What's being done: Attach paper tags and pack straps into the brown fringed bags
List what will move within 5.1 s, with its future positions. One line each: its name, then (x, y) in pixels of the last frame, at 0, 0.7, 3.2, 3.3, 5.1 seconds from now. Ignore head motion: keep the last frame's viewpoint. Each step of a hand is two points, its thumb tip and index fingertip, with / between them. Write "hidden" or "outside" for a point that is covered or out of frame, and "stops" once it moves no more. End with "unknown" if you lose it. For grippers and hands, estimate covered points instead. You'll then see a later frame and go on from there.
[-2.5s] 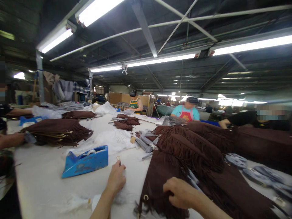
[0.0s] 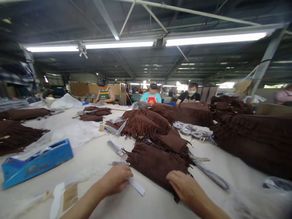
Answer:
brown fringed bag: (157, 165) (163, 164) stops
left hand: (127, 179)/(131, 180) (127, 170)/(132, 168) (82, 175)/(86, 175) (83, 175)/(87, 175) (175, 175)/(176, 184)
right hand: (174, 183)/(167, 185) (151, 195)/(150, 200) (133, 175)/(134, 183) (133, 175)/(134, 183) (170, 192)/(161, 177)

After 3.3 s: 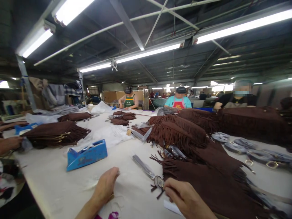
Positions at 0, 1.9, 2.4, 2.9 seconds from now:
left hand: (116, 173)/(119, 173) (229, 207)/outside (214, 201)/(216, 208) (198, 184)/(199, 189)
right hand: (166, 188)/(168, 198) outside/(203, 202) outside/(232, 209) unknown

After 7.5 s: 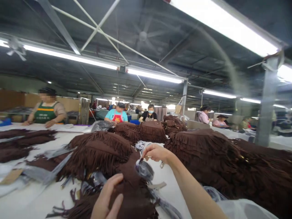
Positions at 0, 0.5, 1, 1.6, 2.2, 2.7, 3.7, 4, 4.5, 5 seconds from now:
brown fringed bag: (128, 204) (128, 204) (128, 204) (128, 204) (128, 204) (128, 204) outside (119, 218) outside (112, 214)
coiled plastic-wrapped strap: (145, 170) hidden outside outside outside hidden outside outside outside outside
left hand: (122, 191)/(120, 173) (106, 214)/outside (105, 218)/outside outside outside (123, 213)/outside (103, 212)/outside outside outside outside
right hand: (145, 158)/(142, 159) (117, 196)/(119, 212) (115, 200)/(115, 209) (118, 204)/(117, 212) (119, 210)/(116, 218) outside outside outside outside outside

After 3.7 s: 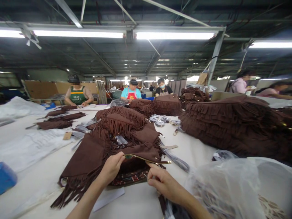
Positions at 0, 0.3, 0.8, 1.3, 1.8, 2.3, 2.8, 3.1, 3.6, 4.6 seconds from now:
brown fringed bag: (137, 163) (137, 162) (132, 164) (132, 159) (133, 160) (135, 161) (134, 159) (137, 160) (133, 160) (131, 159)
coiled plastic-wrapped strap: (172, 210) (175, 206) (162, 201) (151, 187) (149, 184) (148, 183) (120, 187) stops
left hand: (124, 156)/(123, 164) (128, 164)/(131, 167) (109, 172)/(122, 163) (109, 171)/(118, 165) (110, 170)/(116, 166) (112, 168)/(116, 169) (110, 163)/(112, 169) (117, 172)/(115, 176) (118, 172)/(117, 176) (112, 169)/(112, 166)
right hand: (151, 181)/(152, 186) (151, 171)/(156, 178) (144, 177)/(148, 183) (125, 169)/(123, 171) (121, 170)/(118, 169) (121, 170)/(117, 170) (116, 159)/(117, 163) (112, 155)/(114, 159) (119, 150)/(119, 152) (112, 166)/(115, 167)

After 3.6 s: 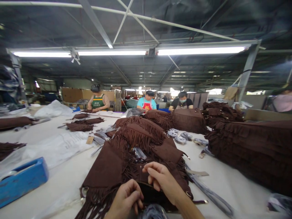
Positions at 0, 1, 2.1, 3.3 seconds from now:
coiled plastic-wrapped strap: (154, 213) (154, 213) (154, 213) outside
left hand: (143, 193)/(140, 197) (137, 187)/(136, 183) (137, 189)/(137, 186) (132, 186)/(135, 191)
right hand: (146, 167)/(143, 168) (138, 184)/(139, 185) (137, 187)/(137, 189) outside

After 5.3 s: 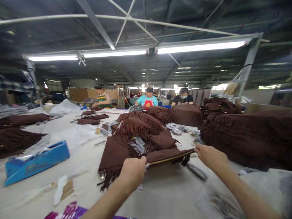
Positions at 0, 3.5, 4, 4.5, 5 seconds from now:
brown fringed bag: (164, 158) (166, 164) stops
brown paper tag with string: hidden (282, 187) (278, 172) (161, 215) (163, 205)
right hand: (196, 149)/(197, 154) outside/(287, 199) (278, 178)/(269, 179) (187, 191)/(178, 175) (155, 179)/(156, 185)

